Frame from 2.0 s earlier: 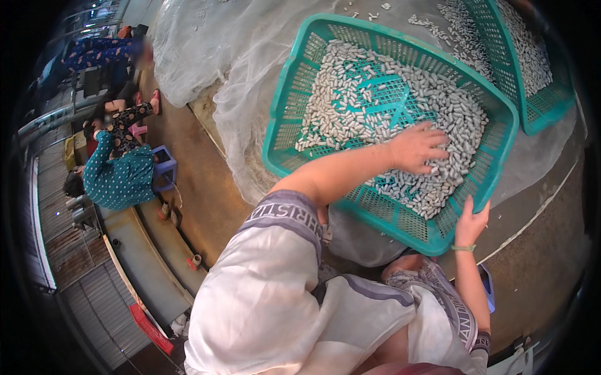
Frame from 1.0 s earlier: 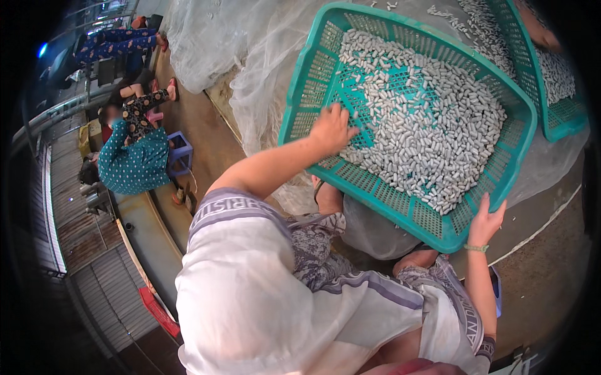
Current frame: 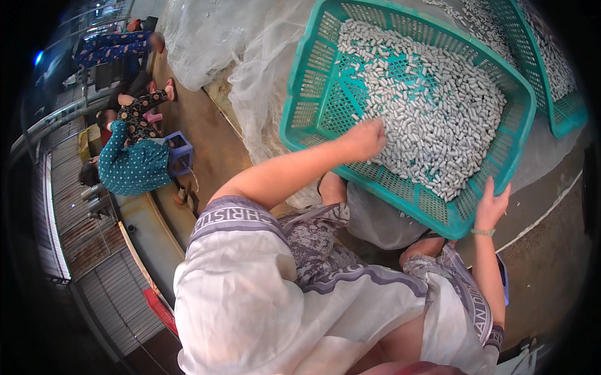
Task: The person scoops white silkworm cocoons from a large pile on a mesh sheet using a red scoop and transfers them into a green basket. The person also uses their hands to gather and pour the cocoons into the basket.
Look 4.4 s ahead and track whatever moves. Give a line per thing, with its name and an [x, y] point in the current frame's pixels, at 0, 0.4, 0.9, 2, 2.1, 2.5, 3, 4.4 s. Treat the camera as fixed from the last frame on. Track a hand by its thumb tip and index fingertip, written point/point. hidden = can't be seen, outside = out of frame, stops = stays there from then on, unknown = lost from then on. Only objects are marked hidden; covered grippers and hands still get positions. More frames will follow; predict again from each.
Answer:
green plastic basket: [408, 112] [409, 109] [408, 87] [396, 96] [406, 98] [395, 93] [395, 92] [398, 89]
batch of white silkworm cocoons: [424, 108] [422, 107] [415, 99] [391, 99] [400, 100] [406, 99] [403, 100] [365, 74]
left hand: [375, 134]/[368, 124] [305, 71]/[290, 59] [294, 65]/[283, 58] [308, 81]/[293, 70] [322, 72]/[301, 49] [411, 143]/[415, 89] [406, 94]/[414, 62] [463, 112]/[474, 100]
right hand: [491, 176]/[498, 174] [492, 173]/[502, 172] [520, 162]/[532, 155] [520, 154]/[537, 139] [524, 158]/[541, 142] [524, 153]/[539, 129] [524, 147]/[534, 128] [524, 145]/[534, 118]

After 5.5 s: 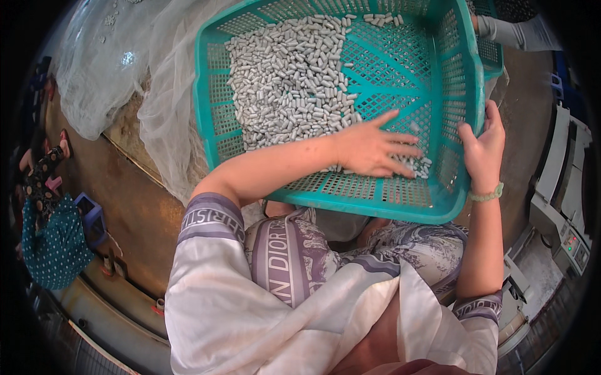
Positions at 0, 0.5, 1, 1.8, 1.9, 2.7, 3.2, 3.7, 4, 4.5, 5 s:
batch of white silkworm cocoons: [291, 86] [293, 85] [296, 86] [292, 85] [292, 84] [294, 95] [293, 85] [289, 85] [290, 79] [289, 79] [287, 70]
left hand: [389, 170]/[408, 164] [400, 141]/[403, 135] [400, 154]/[409, 151] [364, 164]/[378, 159] [364, 161]/[376, 157] [329, 114]/[337, 97] [349, 155]/[355, 150] [309, 130]/[324, 120] [316, 148]/[339, 139] [326, 131]/[344, 114] [339, 138]/[360, 125]

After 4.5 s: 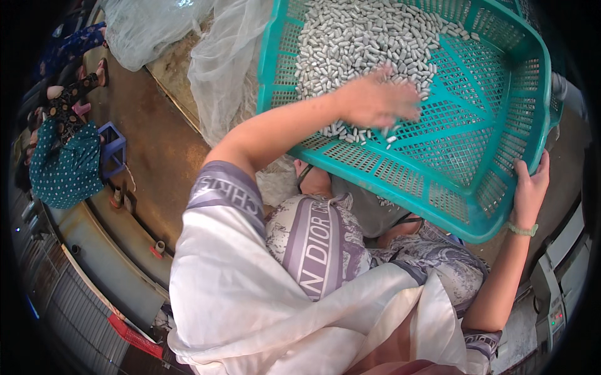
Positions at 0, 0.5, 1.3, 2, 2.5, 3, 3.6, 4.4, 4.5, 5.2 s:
green plastic basket: [404, 98] [407, 96] [405, 91] [408, 91] [399, 87] [400, 89] [398, 91] [399, 93] [399, 91] [405, 95]
batch of white silkworm cocoons: [366, 58] [365, 49] [351, 46] [358, 54] [382, 77] [388, 85] [392, 86] [394, 88] [394, 86] [401, 88]
left hand: [389, 122]/[412, 111] [399, 134]/[423, 128] [392, 63]/[406, 38] [371, 42]/[377, 20] [402, 59]/[397, 29] [386, 64]/[386, 35] [342, 75]/[318, 54] [377, 98]/[367, 77] [354, 72]/[346, 41] [394, 138]/[416, 120]
right hand: [518, 159]/[528, 143] [519, 160]/[528, 144] [514, 162]/[523, 144] [509, 164]/[518, 147] [505, 162]/[517, 144] [502, 159]/[510, 142] stops

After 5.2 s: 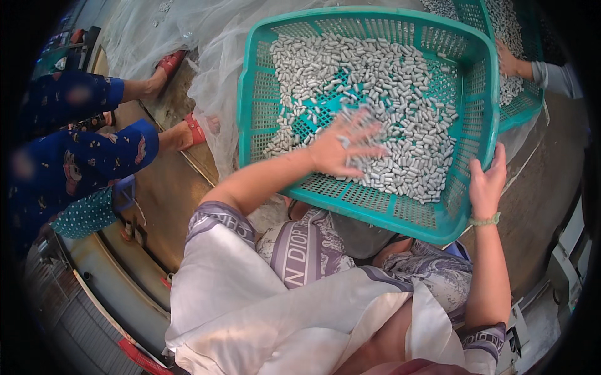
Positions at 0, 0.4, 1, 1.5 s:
green plastic basket: [368, 120] [370, 118] [366, 115] [349, 109]
batch of white silkworm cocoons: [366, 114] [369, 114] [355, 113] [343, 104]
left hand: [367, 164]/[386, 142] [378, 90]/[389, 67] [362, 100]/[369, 75] [390, 105]/[401, 77]
right hand: [476, 159]/[484, 139] [475, 164]/[483, 142] [448, 161]/[460, 142] [465, 145]/[477, 119]

